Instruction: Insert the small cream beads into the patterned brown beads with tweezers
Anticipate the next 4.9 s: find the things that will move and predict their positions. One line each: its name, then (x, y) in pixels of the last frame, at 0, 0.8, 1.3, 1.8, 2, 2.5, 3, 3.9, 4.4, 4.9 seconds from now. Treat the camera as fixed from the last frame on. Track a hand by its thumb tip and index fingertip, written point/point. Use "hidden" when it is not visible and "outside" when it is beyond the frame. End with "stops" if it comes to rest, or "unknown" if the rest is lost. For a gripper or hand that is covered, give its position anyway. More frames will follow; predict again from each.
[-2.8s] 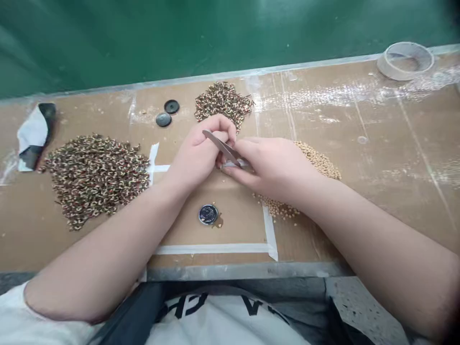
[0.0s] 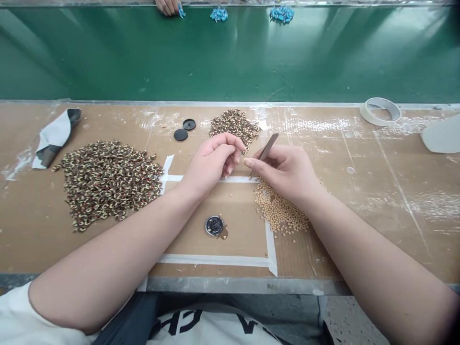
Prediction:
metal tweezers: (264, 153) (263, 155) (297, 143) (313, 137) (308, 138) (307, 140) (241, 201) (311, 140) (304, 133) (318, 135)
left hand: (236, 151)/(242, 152) (239, 154)/(245, 154) (259, 160)/(252, 171) (256, 149)/(252, 166) (256, 149)/(250, 169) (259, 152)/(255, 170) (248, 153)/(259, 144) (252, 153)/(250, 150) (250, 152)/(244, 147) (248, 140)/(244, 145)
right hand: (243, 162)/(253, 168) (243, 165)/(252, 169) (267, 148)/(267, 156) (287, 135)/(282, 149) (281, 136)/(279, 152) (282, 135)/(279, 151) (215, 226)/(229, 225) (287, 134)/(284, 159) (291, 115)/(277, 141) (295, 127)/(288, 148)

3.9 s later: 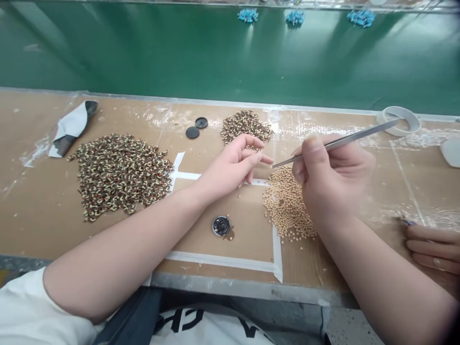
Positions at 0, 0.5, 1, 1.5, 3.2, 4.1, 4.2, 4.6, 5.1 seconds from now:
metal tweezers: (332, 145) (322, 137) (338, 141) (333, 142) (322, 133) (318, 147) (321, 147) (330, 141) (319, 143)
left hand: (264, 154)/(262, 151) (261, 154)/(256, 147) (262, 141)/(256, 146) (266, 149)/(257, 155) (257, 153)/(252, 155) (268, 162)/(266, 160) (269, 167)/(267, 159) (274, 172)/(271, 156) (274, 175)/(273, 158)
right hand: (307, 138)/(300, 163) (312, 118)/(292, 144) (316, 131)/(303, 151) (314, 130)/(301, 152) (322, 119)/(301, 142) (305, 138)/(294, 155) (309, 137)/(298, 156) (317, 128)/(301, 151) (299, 133)/(292, 153)

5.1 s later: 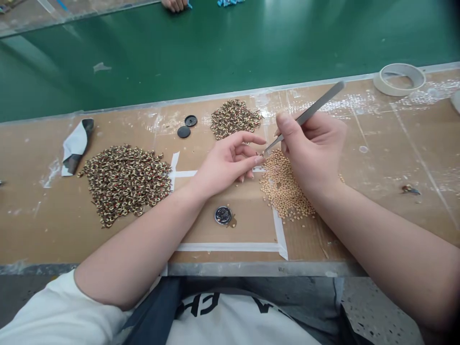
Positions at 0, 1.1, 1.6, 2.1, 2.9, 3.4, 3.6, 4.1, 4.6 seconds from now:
metal tweezers: (302, 119) (314, 107) (279, 126) (291, 120) (312, 63) (323, 57) (332, 46) (261, 162) (249, 177)
left hand: (266, 160)/(263, 143) (254, 146)/(250, 137) (250, 134)/(248, 130) (239, 129)/(241, 125) (245, 138)/(254, 133) (247, 139)/(256, 136) (242, 134)/(251, 127) (236, 121)/(244, 118) (236, 129)/(249, 128)
right hand: (280, 113)/(279, 135) (295, 98)/(288, 116) (266, 132)/(271, 136) (284, 115)/(281, 126) (305, 57)/(309, 61) (321, 44)/(325, 55) (332, 26)/(327, 53) (255, 165)/(255, 173) (244, 181)/(241, 185)

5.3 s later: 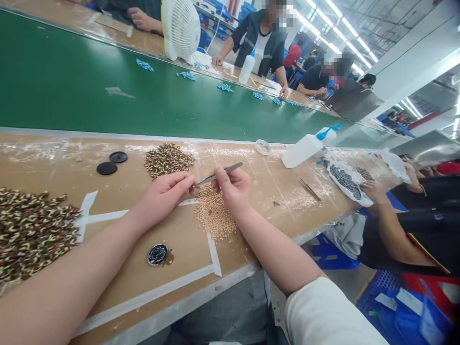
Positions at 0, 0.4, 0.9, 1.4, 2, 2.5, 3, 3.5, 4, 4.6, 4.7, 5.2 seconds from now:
metal tweezers: (218, 174) (217, 175) (221, 176) (222, 177) (222, 175) (223, 173) (225, 176) (225, 186) (224, 186) (226, 181) (226, 181) (221, 186)
left hand: (196, 180)/(192, 194) (199, 183)/(189, 196) (193, 176)/(187, 195) (193, 176)/(186, 194) (192, 175)/(185, 196) (192, 175)/(190, 194) (193, 175)/(187, 194) (194, 177)/(186, 195) (195, 178)/(187, 192) (197, 178)/(190, 194) (194, 174)/(190, 191) (197, 178)/(201, 178)
right hand: (216, 169)/(214, 177) (217, 171)/(214, 178) (221, 172)/(215, 178) (222, 173)/(214, 179) (223, 169)/(214, 176) (225, 167)/(216, 174) (223, 172)/(216, 177) (215, 187)/(211, 191) (213, 185)/(211, 191) (220, 179)/(215, 187) (220, 178)/(216, 188) (214, 184)/(210, 193)

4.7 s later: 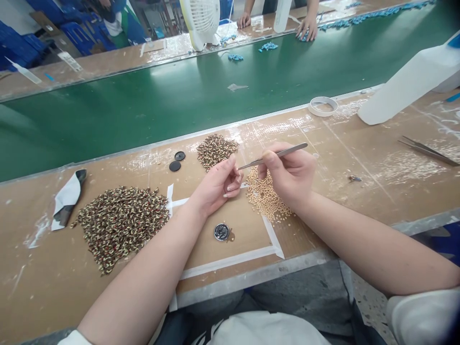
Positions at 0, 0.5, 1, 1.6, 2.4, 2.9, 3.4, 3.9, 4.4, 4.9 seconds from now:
metal tweezers: (272, 157) (267, 164) (253, 175) (248, 182) (251, 182) (249, 182) (247, 184) (246, 185) (246, 185) (246, 189)
left hand: (236, 156)/(237, 174) (240, 160)/(246, 160) (241, 164)/(245, 157) (242, 164)/(247, 163) (243, 164)/(247, 164) (244, 164)/(248, 165) (243, 164)/(247, 162) (239, 160)/(240, 160) (242, 163)/(243, 163) (243, 164)/(245, 165)
right hand: (264, 155)/(262, 167) (259, 163)/(256, 173) (244, 181)/(246, 186) (241, 187)/(241, 192) (243, 187)/(242, 189) (242, 186)/(241, 190) (241, 188)/(238, 190) (239, 189)/(235, 187) (238, 190)/(237, 189) (237, 195)/(238, 194)

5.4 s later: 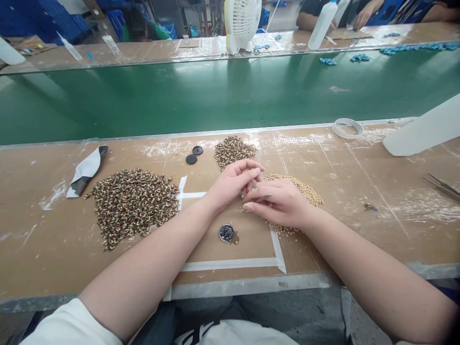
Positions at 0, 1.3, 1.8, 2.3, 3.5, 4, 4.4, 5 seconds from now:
metal tweezers: (257, 200) hidden hidden hidden hidden hidden hidden (259, 188)
right hand: (247, 208)/(249, 204) (245, 214)/(247, 210) (242, 220)/(244, 212) (242, 220)/(243, 212) (242, 219)/(245, 212) (242, 225)/(248, 216) (242, 218)/(246, 210) (246, 194)/(254, 197)

